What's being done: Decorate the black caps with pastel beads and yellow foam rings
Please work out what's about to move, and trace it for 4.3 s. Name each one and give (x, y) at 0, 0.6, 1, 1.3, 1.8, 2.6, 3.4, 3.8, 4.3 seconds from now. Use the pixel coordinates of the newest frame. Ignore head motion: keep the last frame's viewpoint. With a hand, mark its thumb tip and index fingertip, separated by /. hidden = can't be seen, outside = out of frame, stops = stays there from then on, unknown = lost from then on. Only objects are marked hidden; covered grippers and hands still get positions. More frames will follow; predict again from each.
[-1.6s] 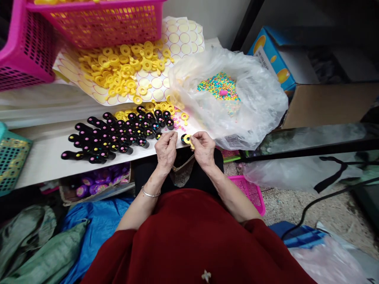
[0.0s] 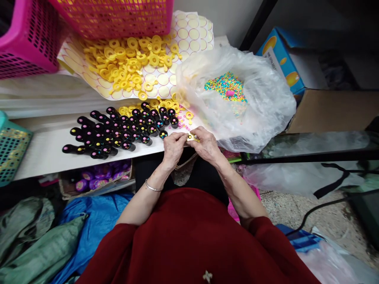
black plastic cap: (190, 139) (192, 140) (191, 139) (191, 142) (190, 139) (193, 173) (193, 180) (193, 181) (188, 178)
yellow foam ring: (191, 137) (192, 138) (191, 137) (191, 139) (191, 136) (197, 172) (197, 179) (197, 181) (195, 177)
left hand: (188, 134)/(189, 134) (190, 133)/(191, 135) (190, 132)/(190, 133) (191, 130)/(192, 136) (188, 131)/(190, 137) (194, 173)/(199, 173) (197, 181)/(199, 181) (196, 182)/(200, 183) (197, 181)/(198, 172)
right hand: (189, 139)/(187, 136) (190, 128)/(192, 135) (190, 129)/(191, 135) (189, 130)/(192, 136) (196, 134)/(194, 136) (199, 188)/(195, 161) (193, 184)/(189, 171) (192, 187)/(190, 173) (196, 179)/(187, 173)

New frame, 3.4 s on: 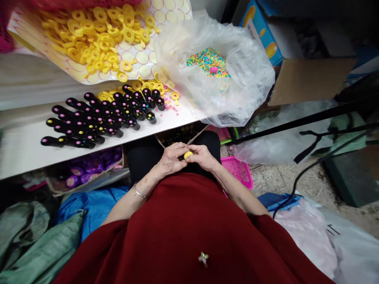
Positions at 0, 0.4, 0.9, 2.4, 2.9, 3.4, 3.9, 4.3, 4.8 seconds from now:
black plastic cap: (151, 118) (151, 118) (151, 118) (162, 120) stops
yellow foam ring: (175, 95) (175, 95) (175, 95) (175, 95) (175, 95) (176, 93) (169, 129) (166, 122) (163, 117)
left hand: (189, 157)/(191, 157) (188, 159)/(192, 160) (189, 158)/(189, 149) (166, 122)/(161, 116) (167, 122)/(162, 116) (167, 123)/(158, 114) (172, 131)/(173, 130) (161, 121)/(161, 120) (157, 118)/(158, 116)
right hand: (184, 160)/(180, 150) (184, 162)/(181, 152) (186, 153)/(178, 151) (176, 115)/(177, 116) (180, 103)/(177, 103) (178, 93)/(172, 88) (172, 141)/(168, 140) (162, 127)/(167, 121) (159, 119)/(164, 117)

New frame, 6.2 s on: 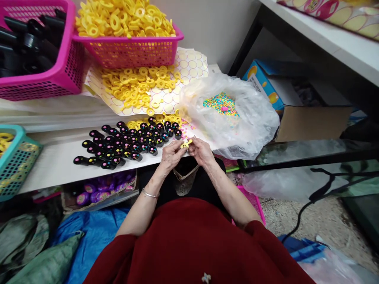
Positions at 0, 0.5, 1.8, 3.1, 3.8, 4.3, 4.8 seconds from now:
black plastic cap: (186, 145) (185, 149) (200, 189) (214, 197) (206, 194) (199, 191) (201, 195)
yellow foam ring: (187, 144) (185, 147) (202, 191) (221, 200) (211, 193) (206, 193) (208, 195)
left hand: (187, 148)/(186, 142) (190, 150)/(189, 144) (206, 192)/(208, 185) (222, 206)/(220, 191) (206, 196)/(211, 187) (201, 195)/(202, 187) (209, 205)/(206, 190)
right hand: (191, 137)/(189, 140) (189, 142)/(189, 145) (199, 198)/(194, 177) (222, 191)/(210, 191) (210, 197)/(204, 182) (206, 197)/(203, 183) (208, 195)/(201, 184)

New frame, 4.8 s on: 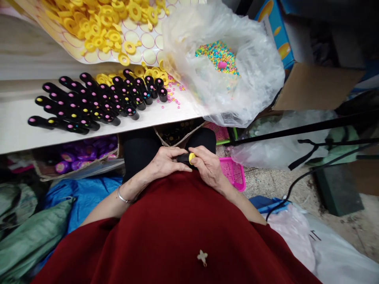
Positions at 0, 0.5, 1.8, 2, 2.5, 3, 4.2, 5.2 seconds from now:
black plastic cap: (185, 159) (183, 156) (183, 162) (184, 163) (185, 157) (181, 151) hidden hidden
yellow foam ring: (192, 159) (191, 157) (187, 164) (189, 164) (191, 157) (185, 149) hidden hidden
left hand: (193, 169)/(191, 156) (188, 163)/(188, 150) (190, 170)/(194, 159) (191, 166)/(192, 157) (193, 164)/(191, 152) (187, 152)/(184, 147) (157, 120)/(152, 114) (147, 103)/(151, 105)
right hand: (192, 159)/(186, 149) (187, 169)/(185, 144) (184, 150)/(177, 155) (183, 152)/(178, 156) (191, 146)/(181, 151) (183, 147)/(180, 140) (172, 134)/(174, 132) (172, 90)/(169, 88)

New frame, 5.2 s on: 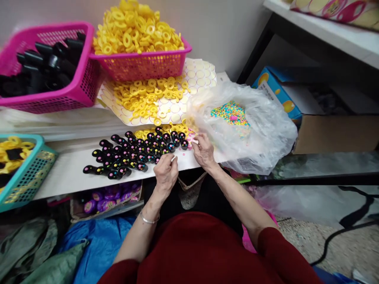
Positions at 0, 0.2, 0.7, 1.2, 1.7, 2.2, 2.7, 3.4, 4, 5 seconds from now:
black plastic cap: (185, 144) (185, 144) (185, 144) (185, 144) (186, 143) (194, 158) stops
yellow foam ring: hidden hidden hidden (186, 121) (194, 129) (207, 151) (204, 152) (195, 156) stops
left hand: (174, 156)/(177, 156) (158, 144)/(158, 143) (188, 156)/(190, 158) (186, 147)/(184, 142) (189, 143)/(184, 140) (195, 159)/(195, 155) (196, 162)/(194, 154) (193, 162)/(194, 153) (192, 153)/(193, 153) (198, 160)/(195, 151)
right hand: (193, 141)/(191, 140) (193, 138)/(189, 140) (205, 143)/(201, 144) (189, 131)/(183, 130) (192, 128)/(195, 129) (207, 147)/(206, 149) (201, 155)/(200, 150) (195, 160)/(191, 159) (194, 160)/(191, 160) (203, 163)/(204, 161)

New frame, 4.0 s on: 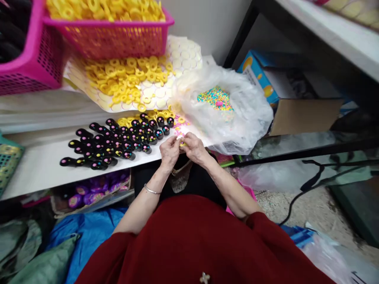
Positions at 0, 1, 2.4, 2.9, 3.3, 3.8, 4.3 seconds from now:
black plastic cap: (181, 145) (183, 143) (183, 163) (182, 167) (181, 169) (175, 161) hidden
yellow foam ring: (182, 143) (183, 140) (186, 162) (184, 165) (184, 168) (180, 163) hidden
left hand: (180, 138)/(181, 139) (186, 144)/(182, 136) (185, 166)/(188, 155) (186, 168)/(188, 160) (187, 168)/(188, 163) (168, 163)/(171, 157) (149, 150)/(141, 147)
right hand: (182, 144)/(179, 145) (191, 146)/(191, 145) (181, 167)/(178, 160) (181, 170)/(178, 158) (182, 167)/(177, 161) (175, 166)/(175, 158) (182, 124)/(178, 124)

